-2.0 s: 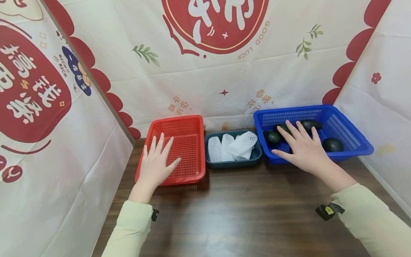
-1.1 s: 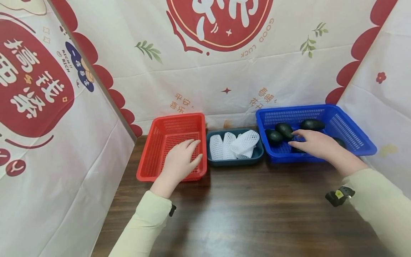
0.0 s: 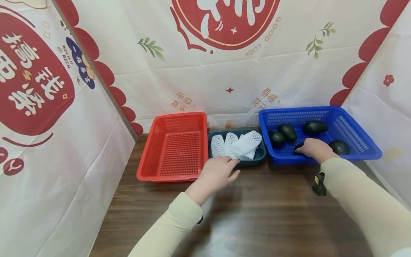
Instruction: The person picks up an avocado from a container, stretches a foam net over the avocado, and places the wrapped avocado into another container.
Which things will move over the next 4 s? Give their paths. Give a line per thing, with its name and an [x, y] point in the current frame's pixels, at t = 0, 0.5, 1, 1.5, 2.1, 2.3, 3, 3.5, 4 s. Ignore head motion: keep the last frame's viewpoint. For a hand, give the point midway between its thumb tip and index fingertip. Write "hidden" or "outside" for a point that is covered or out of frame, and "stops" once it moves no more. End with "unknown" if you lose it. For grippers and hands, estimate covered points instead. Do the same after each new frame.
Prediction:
dark green avocado: [301, 148] [300, 146] [305, 147] [298, 142] [271, 160] [263, 165] [245, 175] [240, 179] [239, 175]
left hand: [245, 167] [248, 169] [251, 171] [251, 174] [247, 175] [246, 174] [243, 176] [237, 175] [236, 174]
right hand: [306, 151] [304, 151] [308, 144] [302, 136] [278, 156] [270, 163] [258, 171] stops

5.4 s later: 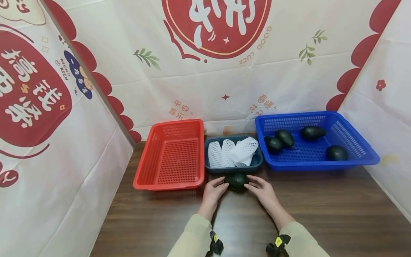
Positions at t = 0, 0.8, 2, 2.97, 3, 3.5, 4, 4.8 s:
left hand: [233, 181] [234, 182] [234, 181] [233, 181] [234, 181] [243, 165] [246, 159] [238, 156]
right hand: [252, 180] [253, 181] [253, 180] [256, 182] [256, 182] [255, 182] [257, 181] [258, 170]

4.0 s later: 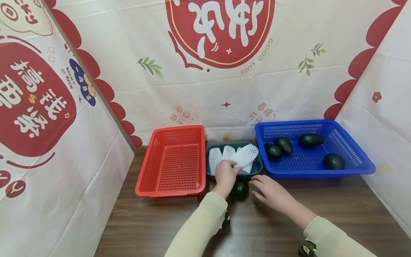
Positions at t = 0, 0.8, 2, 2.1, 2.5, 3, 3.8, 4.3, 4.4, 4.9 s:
white foam net sleeve: [244, 156] [243, 159] [232, 174] [232, 173] [233, 184] [234, 186] [224, 180] [224, 181] [223, 181] [221, 176]
left hand: [247, 165] [239, 163] [223, 170] [222, 169] [239, 182] [241, 186] [227, 181] [228, 180] [228, 180] [225, 174]
right hand: [257, 188] [258, 178] [253, 179] [254, 179] [252, 186] [247, 189] [250, 186] [245, 192] [245, 194] [252, 187]

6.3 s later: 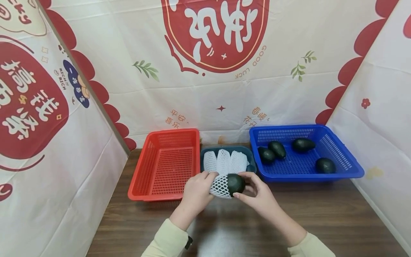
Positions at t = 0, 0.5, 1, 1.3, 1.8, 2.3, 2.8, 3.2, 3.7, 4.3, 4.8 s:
white foam net sleeve: [220, 186] [218, 186] [221, 187] [224, 185] [226, 185] [226, 187] [226, 186] [228, 184] [227, 183] [227, 182] [230, 182]
left hand: [225, 181] [231, 183] [234, 181] [237, 180] [237, 181] [238, 181] [238, 181] [239, 182] [234, 183] stops

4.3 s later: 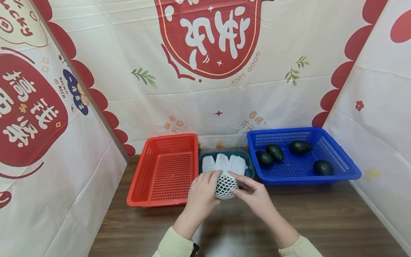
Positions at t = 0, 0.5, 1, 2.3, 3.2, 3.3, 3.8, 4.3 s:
dark green avocado: [224, 186] [225, 185] [228, 186] [216, 186] [180, 180] [180, 180] [181, 188] [181, 190]
white foam net sleeve: [225, 186] [227, 185] [233, 185] [212, 177] [185, 177] [185, 178] [185, 187] [185, 190]
left hand: [230, 184] [232, 184] [235, 185] [217, 177] [187, 179] [186, 180] [189, 189] [190, 192]
right hand: [237, 182] [239, 181] [238, 182] [229, 198] [199, 206] stops

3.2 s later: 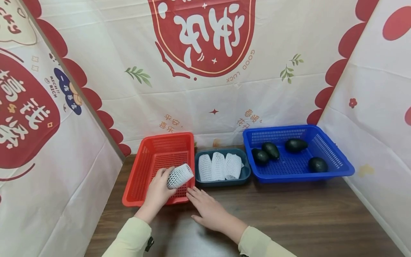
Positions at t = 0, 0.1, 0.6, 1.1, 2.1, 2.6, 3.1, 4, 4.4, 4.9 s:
dark green avocado: [175, 179] [174, 180] [176, 187] [176, 189] [179, 189] [178, 191] [171, 190] stops
white foam net sleeve: [180, 176] [179, 177] [180, 186] [180, 189] [182, 189] [182, 190] [174, 189] stops
left hand: [183, 178] [182, 179] [185, 188] [186, 191] [189, 190] [185, 183] [195, 173] [228, 178] [236, 177] [237, 177]
right hand: [195, 205] [195, 205] [196, 205] [195, 204] [196, 204] [197, 204] [215, 186] [267, 158] [270, 155] [268, 159]

